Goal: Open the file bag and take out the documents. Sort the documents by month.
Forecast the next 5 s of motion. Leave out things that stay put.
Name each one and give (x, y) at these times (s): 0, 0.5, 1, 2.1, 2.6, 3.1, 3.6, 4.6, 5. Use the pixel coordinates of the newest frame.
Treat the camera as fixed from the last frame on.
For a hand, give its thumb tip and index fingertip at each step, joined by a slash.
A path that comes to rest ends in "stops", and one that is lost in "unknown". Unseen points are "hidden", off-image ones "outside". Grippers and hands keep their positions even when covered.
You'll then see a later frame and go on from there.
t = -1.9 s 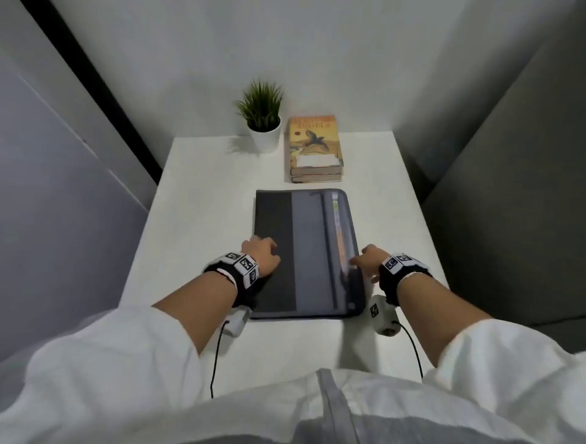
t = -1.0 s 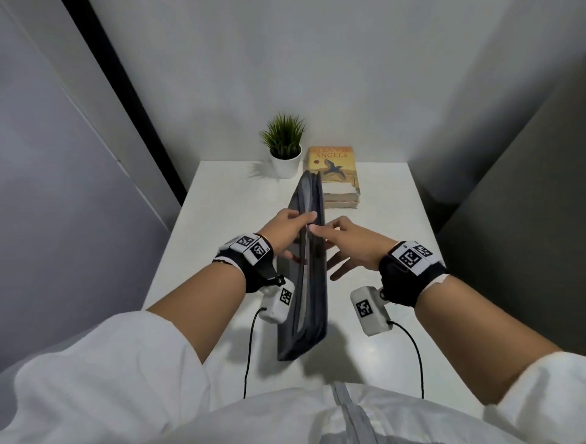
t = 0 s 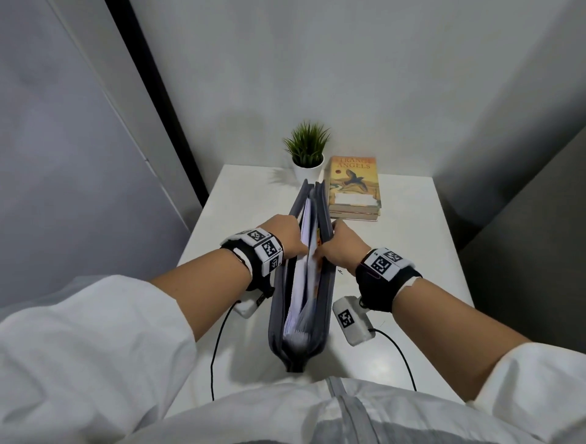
gray and black file bag: (302, 276) (303, 275) (314, 276) (237, 249) (244, 205) stops
stack of printed documents: (301, 273) (300, 267) (320, 264) (340, 285) (336, 294) (339, 318) (329, 334) stops
left hand: (301, 250)/(290, 248) (296, 236)/(285, 240) (306, 230)/(303, 207) (251, 316)/(265, 262) (255, 252)/(270, 232) (303, 257)/(304, 235) (305, 263)/(309, 267) (303, 278)/(305, 277) (306, 274)/(308, 272)
right hand: (314, 255)/(324, 234) (294, 250)/(311, 256) (319, 241)/(320, 238) (371, 289)/(386, 291) (361, 295)/(373, 305) (367, 323)/(378, 328) (365, 335)/(376, 349) (343, 289)/(342, 285) (349, 293)/(342, 286)

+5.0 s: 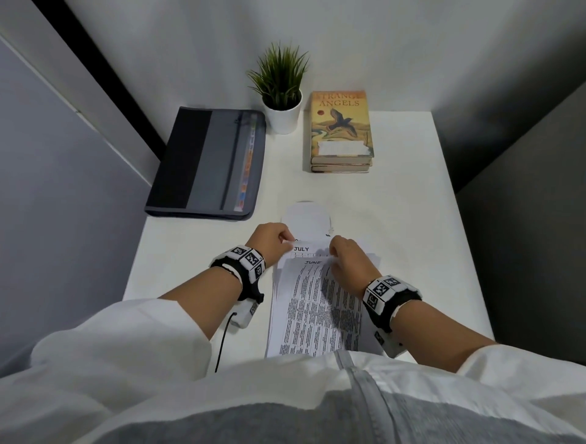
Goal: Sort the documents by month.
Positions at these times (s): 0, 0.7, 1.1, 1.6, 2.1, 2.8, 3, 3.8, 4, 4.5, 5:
left hand: (289, 246)/(292, 244) (292, 245)/(294, 245) (293, 235)/(296, 232) (290, 240)/(293, 239) (297, 255)/(297, 254) (303, 242)/(302, 248) (286, 236)/(292, 232) (291, 235)/(298, 229) (286, 241)/(293, 234) (295, 250)/(301, 249) (287, 239)/(292, 234)
right hand: (339, 263)/(332, 257) (336, 268)/(333, 262) (331, 270)/(332, 262) (330, 265)/(321, 261) (337, 265)/(325, 247) (337, 271)/(334, 260) (336, 269)/(332, 263) (337, 269)/(334, 259) (338, 266)/(333, 260) (334, 267)/(322, 247) (334, 267)/(324, 253)

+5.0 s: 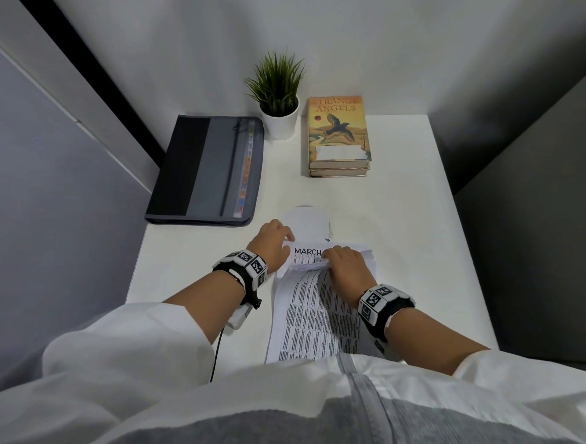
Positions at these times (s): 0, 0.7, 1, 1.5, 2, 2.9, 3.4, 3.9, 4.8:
left hand: (286, 244)/(292, 239) (302, 242)/(297, 242) (295, 246)/(296, 248) (303, 244)/(304, 247) (290, 243)/(293, 244) (296, 246)/(294, 248) (295, 244)/(295, 232) (279, 248)/(292, 239) (293, 235)/(288, 246)
right hand: (334, 271)/(324, 257) (337, 270)/(329, 259) (319, 254)/(327, 257) (327, 257)/(329, 254) (319, 271)/(317, 263) (322, 273)/(320, 268) stops

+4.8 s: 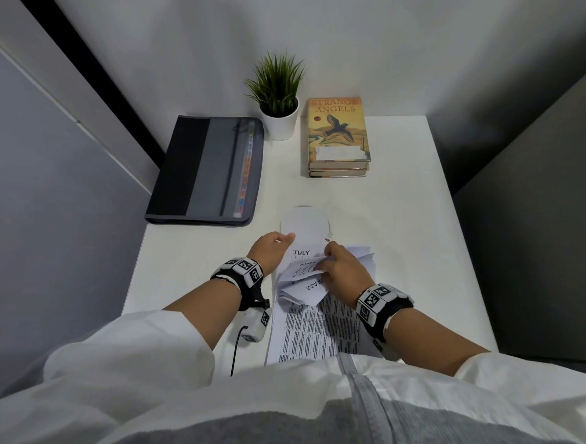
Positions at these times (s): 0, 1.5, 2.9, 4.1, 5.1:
left hand: (293, 235)/(288, 245) (291, 244)/(286, 253) (295, 237)/(286, 255) (300, 253)/(294, 255) (288, 249)/(288, 252)
right hand: (321, 274)/(319, 267) (326, 286)/(323, 277) (326, 286)/(324, 277) (325, 289)/(324, 280) (325, 284)/(322, 276)

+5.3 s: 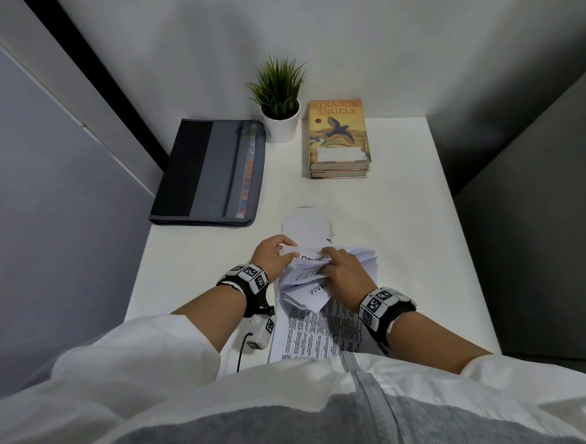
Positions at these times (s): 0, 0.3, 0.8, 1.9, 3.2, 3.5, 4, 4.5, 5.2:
left hand: (297, 254)/(296, 249) (302, 258)/(302, 255) (300, 251)/(297, 254) (299, 246)/(295, 238) (293, 253)/(281, 262) (301, 259)/(294, 262) (295, 255)/(283, 262) stops
right hand: (326, 281)/(322, 274) (326, 280)/(322, 274) (321, 272)/(320, 272) (331, 268)/(333, 264) (333, 284)/(331, 273) (335, 285)/(332, 274) (335, 286)/(331, 275) stops

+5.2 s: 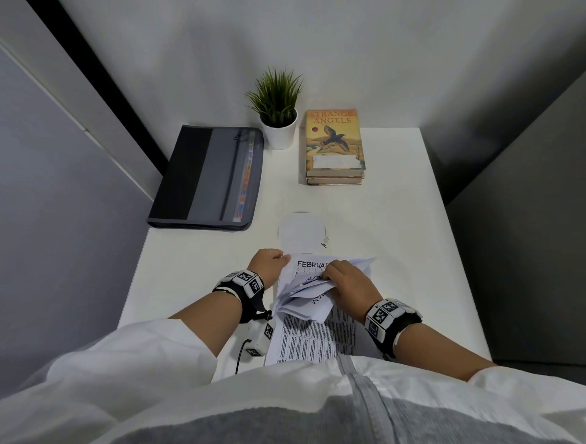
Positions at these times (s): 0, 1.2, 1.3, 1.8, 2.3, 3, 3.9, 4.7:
left hand: (288, 257)/(279, 265) (290, 255)/(283, 264) (291, 256)/(285, 261) (293, 255)/(290, 264) (298, 257)/(295, 262) (292, 256)/(293, 258) stops
right hand: (331, 293)/(326, 281) (331, 292)/(326, 280) (331, 294)/(326, 281) (333, 294)/(326, 282) (332, 292)/(327, 281) (335, 293)/(329, 282) (333, 292)/(327, 281) (326, 274)/(320, 270)

